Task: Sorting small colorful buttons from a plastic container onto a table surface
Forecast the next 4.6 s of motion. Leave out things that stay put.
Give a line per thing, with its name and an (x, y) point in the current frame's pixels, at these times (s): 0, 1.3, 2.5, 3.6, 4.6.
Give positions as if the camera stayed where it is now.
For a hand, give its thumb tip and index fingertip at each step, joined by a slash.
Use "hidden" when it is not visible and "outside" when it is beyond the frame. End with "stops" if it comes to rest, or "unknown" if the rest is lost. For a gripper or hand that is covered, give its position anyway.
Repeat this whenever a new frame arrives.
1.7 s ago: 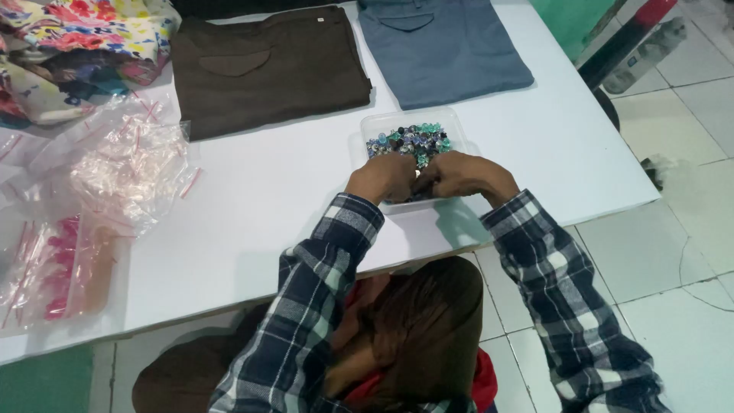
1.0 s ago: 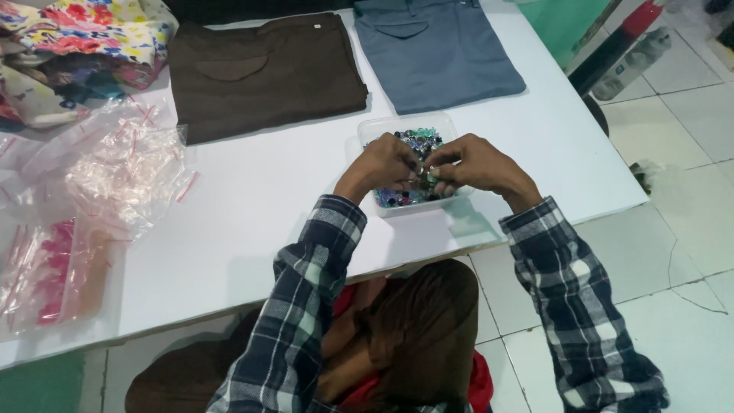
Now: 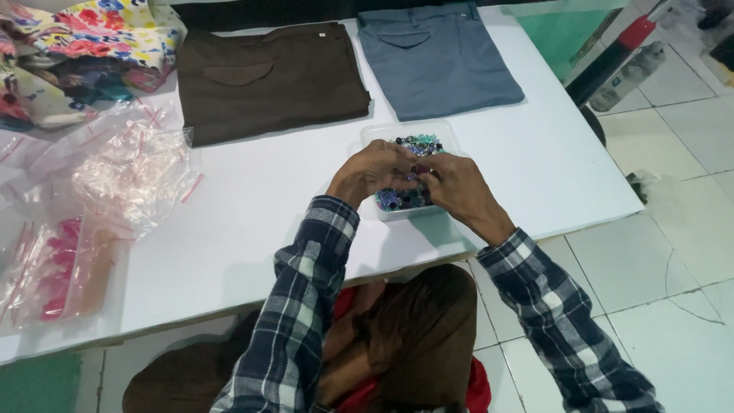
first bunch of pink buttons: (416, 171) hidden hidden hidden (436, 168)
left hand: (412, 169)/(419, 159) (425, 186)/(418, 179) (419, 182)/(423, 179) (410, 186)/(420, 186) (428, 177)/(431, 173)
right hand: (420, 174)/(413, 162) (440, 176)/(437, 165) (444, 172)/(442, 160) (442, 174)/(442, 162) (441, 178)/(439, 165)

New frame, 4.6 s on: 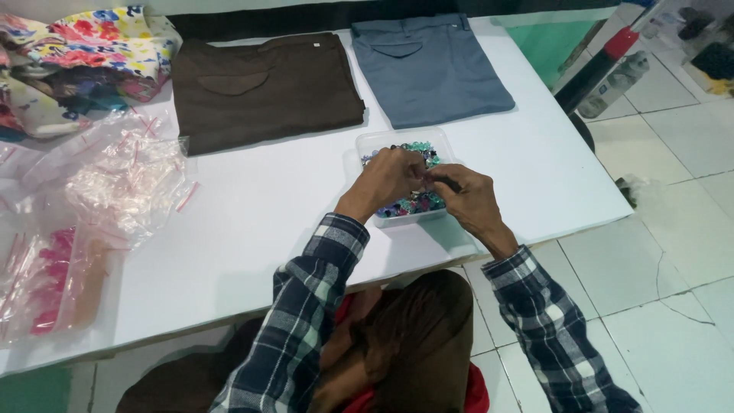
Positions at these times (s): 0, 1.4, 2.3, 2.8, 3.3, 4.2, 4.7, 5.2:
first bunch of pink buttons: (427, 176) (283, 209) (282, 206) stops
left hand: (418, 185)/(421, 180) (282, 213)/(282, 200) (278, 212)/(279, 198) stops
right hand: (432, 185)/(429, 173) (285, 214)/(283, 195) (284, 214)/(280, 196) (285, 215)/(282, 195) (283, 214)/(278, 198) (284, 210)/(279, 191) stops

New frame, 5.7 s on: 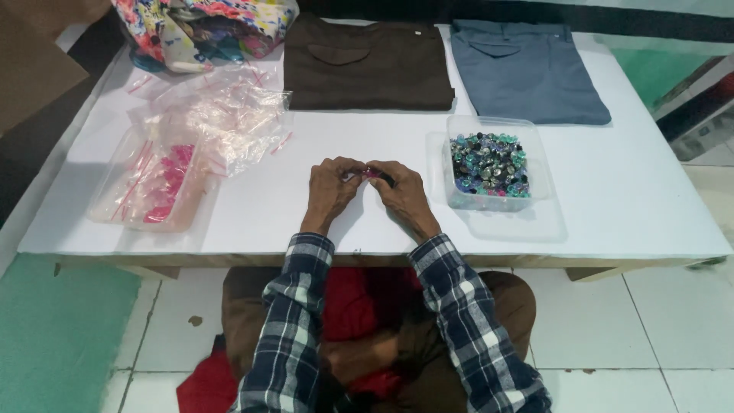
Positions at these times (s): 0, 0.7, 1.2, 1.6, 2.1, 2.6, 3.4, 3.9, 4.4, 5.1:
left hand: (363, 176)/(368, 167) (363, 179)/(367, 173) (370, 171)/(368, 158) (475, 186)/(485, 190) (478, 191)/(480, 188) (489, 194)/(490, 195) (499, 164)/(509, 157) (369, 188)/(364, 182) (366, 192)/(360, 180) (478, 187)/(473, 190)
right hand: (369, 179)/(367, 162) (369, 180)/(368, 163) (380, 169)/(380, 150) (517, 179)/(507, 177) (511, 199)/(509, 192) (513, 189)/(506, 187) (515, 167)/(506, 140) (377, 187)/(381, 172) (372, 187)/(374, 173) (512, 203)/(500, 208)

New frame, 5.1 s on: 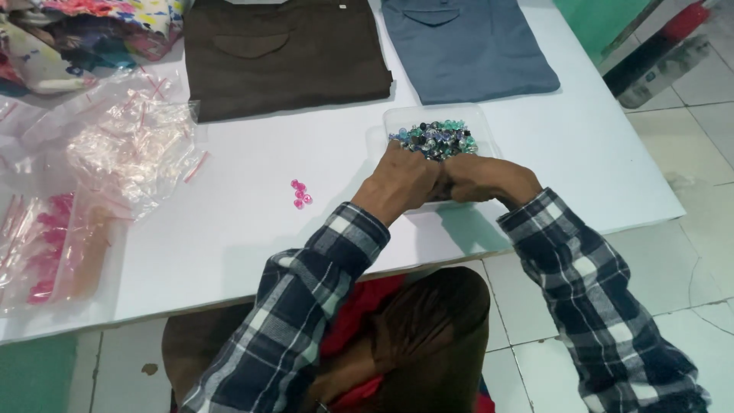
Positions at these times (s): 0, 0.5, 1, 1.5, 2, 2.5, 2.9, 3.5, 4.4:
pink button: hidden hidden hidden hidden hidden hidden hidden (454, 166) (373, 180)
left hand: (424, 179)/(419, 183) (414, 171)/(418, 174) (417, 161)/(429, 155) (430, 164)/(440, 154) (446, 163)/(450, 152) (436, 164)/(447, 147) (425, 165)/(434, 162) (431, 157)/(437, 145) (356, 156)/(351, 138)
right hand: (462, 192)/(451, 196) (449, 184)/(449, 175) (419, 200)/(411, 194) (447, 175)/(438, 172) (449, 170)/(441, 154) (456, 168)/(447, 145) (461, 191)/(453, 182) (456, 179)/(445, 168) (368, 187)/(369, 172)

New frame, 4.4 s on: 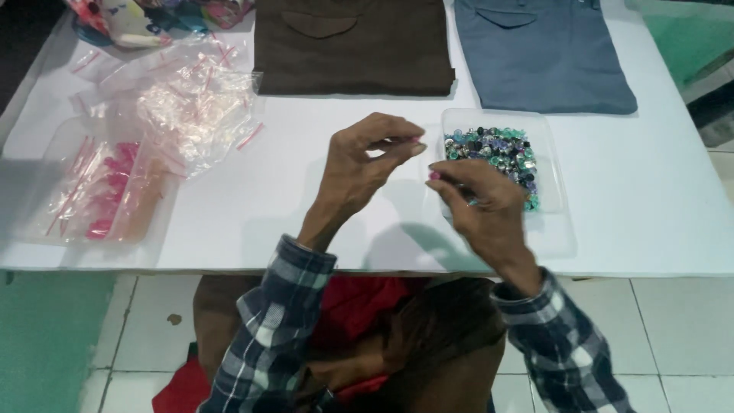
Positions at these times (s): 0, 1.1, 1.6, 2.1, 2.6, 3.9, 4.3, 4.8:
pink button: (435, 176) (355, 192) stops
pink button: (414, 141) (344, 196) stops
left hand: (425, 148)/(424, 129) (472, 184)/(486, 182) (490, 168)/(500, 163) (491, 164)/(496, 158) (484, 150)/(490, 141) (484, 130)/(486, 123) (493, 137)/(491, 124) (483, 178)/(487, 176)
right hand: (428, 182)/(433, 167) (511, 202)/(507, 192) (514, 166)/(504, 158) (530, 189)/(534, 200) (522, 172)/(512, 173) (517, 168)/(505, 156) (516, 171)/(510, 153) (520, 198)/(510, 196)

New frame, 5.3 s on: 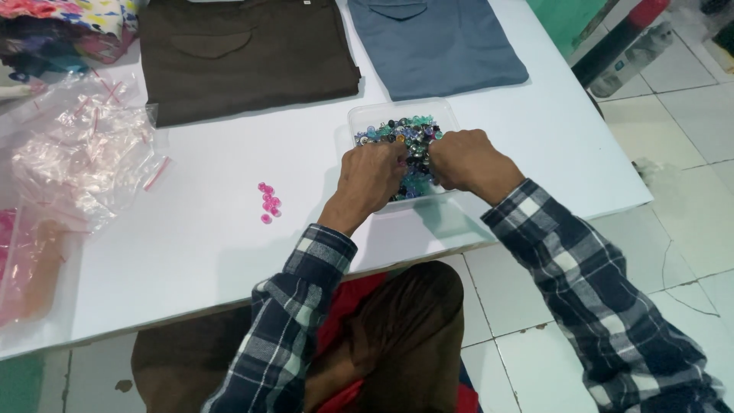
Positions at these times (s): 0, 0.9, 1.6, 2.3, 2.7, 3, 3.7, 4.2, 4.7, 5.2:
small bunch of pink buttons: hidden hidden (407, 145) (293, 194) (275, 208) (271, 207) stops
left hand: (397, 170)/(401, 165) (402, 139)/(398, 125) (407, 150)/(402, 132) (287, 199)/(284, 181) (269, 217)/(264, 198) (269, 214)/(263, 196) (386, 171)/(395, 171) (381, 157)/(387, 160) (395, 160)/(394, 147) (393, 156)/(399, 146)
right hand: (450, 177)/(445, 170) (433, 143)/(422, 133) (402, 154)/(400, 127) (288, 201)/(279, 187) (272, 218)/(267, 194) (275, 214)/(269, 195) (445, 142)/(442, 135) (445, 125)/(436, 125) (433, 156)/(428, 146) (428, 130)/(420, 129)

